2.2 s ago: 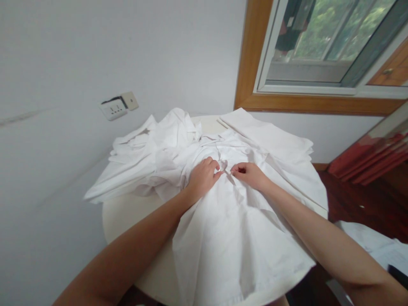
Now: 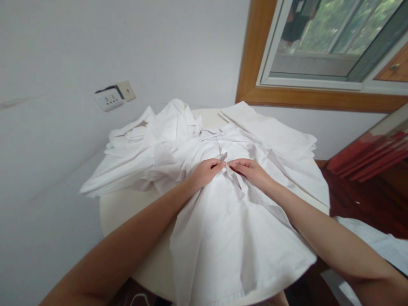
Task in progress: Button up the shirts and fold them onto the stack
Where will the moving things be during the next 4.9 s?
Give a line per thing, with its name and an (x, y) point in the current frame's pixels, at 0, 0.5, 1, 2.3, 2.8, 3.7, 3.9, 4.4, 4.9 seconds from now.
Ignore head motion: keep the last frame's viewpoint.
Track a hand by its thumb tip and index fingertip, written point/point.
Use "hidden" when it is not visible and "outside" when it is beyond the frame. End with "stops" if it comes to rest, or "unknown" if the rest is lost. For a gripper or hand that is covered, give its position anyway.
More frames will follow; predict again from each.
white button-up shirt: (230, 196) (229, 197) (230, 198) (229, 197) (229, 197) (231, 199) (232, 196) (232, 190) (231, 183)
left hand: (226, 164)/(222, 173) (225, 167)/(225, 174) (228, 172)/(227, 176) (228, 170)/(227, 175) (224, 167)/(222, 176) (206, 152)/(208, 150) (202, 141)/(199, 141) (188, 115)/(183, 114) (176, 96)/(169, 96)
right hand: (231, 166)/(228, 168) (226, 170)/(233, 176) (230, 170)/(233, 174) (230, 169)/(232, 175) (229, 171)/(232, 179) (241, 167)/(237, 164) (256, 138)/(253, 140) (272, 120)/(271, 120) (277, 107)/(278, 107)

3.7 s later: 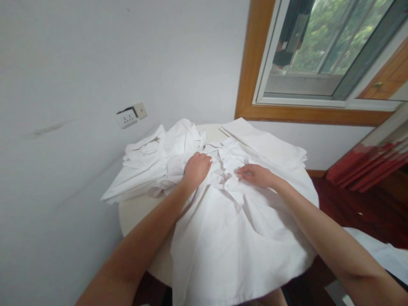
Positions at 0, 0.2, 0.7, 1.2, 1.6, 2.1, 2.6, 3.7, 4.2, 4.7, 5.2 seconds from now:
white button-up shirt: (232, 204) (233, 202) (232, 196) (232, 190) (231, 191) (232, 192) (237, 198) (245, 211) (239, 201) (243, 216) (236, 208)
left hand: (210, 163)/(212, 161) (207, 154)/(204, 153) (196, 133)/(191, 131) (187, 118)/(180, 117) (213, 147)/(215, 148) (218, 179)/(220, 169) (235, 219)/(231, 205) (221, 266)/(227, 263) (204, 257)/(215, 248) outside (216, 212)/(219, 196)
right hand: (240, 175)/(237, 173) (253, 150)/(250, 151) (266, 135)/(266, 135) (269, 124)/(271, 124) (251, 146)/(245, 142) (243, 178)/(237, 168) (251, 215)/(243, 206) (274, 205)/(265, 202) (280, 237)/(261, 227) outside (251, 207)/(246, 188)

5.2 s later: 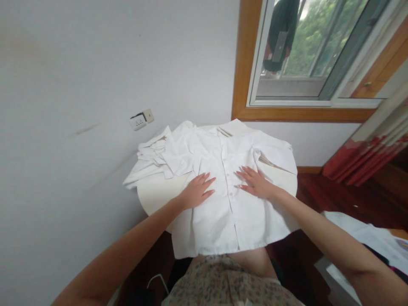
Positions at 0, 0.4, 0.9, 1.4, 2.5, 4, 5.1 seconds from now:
white button-up shirt: (229, 187) (231, 200) (231, 207) (235, 213) (232, 215) (231, 215) (231, 210)
left hand: (213, 189)/(215, 179) (212, 220)/(215, 204) (214, 201)/(217, 188) (200, 218)/(201, 198) (210, 187)/(207, 173) (213, 182)/(212, 170) (223, 176)/(227, 169)
right hand: (240, 186)/(237, 172) (247, 210)/(242, 196) (238, 194)/(235, 179) (252, 214)/(244, 194) (236, 188)/(239, 175) (239, 180)/(239, 170) (233, 172)/(233, 162)

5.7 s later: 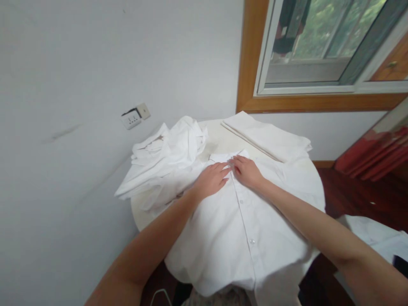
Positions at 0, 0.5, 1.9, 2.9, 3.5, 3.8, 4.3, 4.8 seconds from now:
left hand: (228, 178)/(231, 169) (189, 179)/(183, 171) (237, 198)/(242, 188) (209, 213)/(217, 188) (191, 205)/(197, 186) (184, 207)/(193, 188) (182, 204)/(187, 188) (184, 173)/(184, 167)
right hand: (236, 166)/(231, 160) (230, 166)/(229, 157) (237, 154)/(235, 163) (300, 177)/(295, 178) (311, 199)/(297, 194) (356, 239)/(341, 236) (310, 231)/(297, 234) (300, 234)/(286, 235)

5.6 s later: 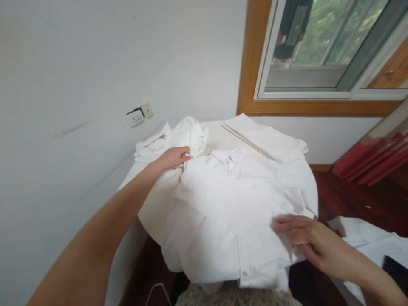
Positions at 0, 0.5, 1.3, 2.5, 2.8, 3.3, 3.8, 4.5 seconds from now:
white button-up shirt: (235, 215) (235, 216) (237, 215) (231, 216) (231, 213) (228, 211) (227, 211) (226, 209)
left hand: (191, 158)/(189, 157) (191, 171)/(179, 176) (185, 175)/(179, 176) (191, 164)/(186, 165) (185, 154)/(186, 145) (184, 161)/(184, 152) (183, 156)/(180, 154) (185, 155)/(182, 142)
right hand: (296, 245)/(290, 255) (304, 254)/(278, 227) (262, 203)/(257, 186) (252, 156)/(255, 155) (252, 138)/(254, 138) (242, 148)/(247, 147) (230, 146)/(234, 145) (230, 143)/(229, 142)

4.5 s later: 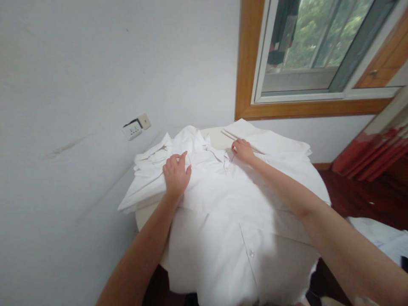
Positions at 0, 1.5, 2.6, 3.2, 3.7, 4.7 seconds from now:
white button-up shirt: (236, 221) (241, 218) (243, 215) (242, 216) (243, 217) (245, 220)
left hand: (189, 166)/(185, 152) (227, 171)/(225, 162) stops
right hand: (233, 150)/(233, 148) (238, 172)/(236, 164) (271, 145)/(274, 145) (296, 145)/(296, 150) (238, 164)/(240, 166) (282, 164)/(281, 169)

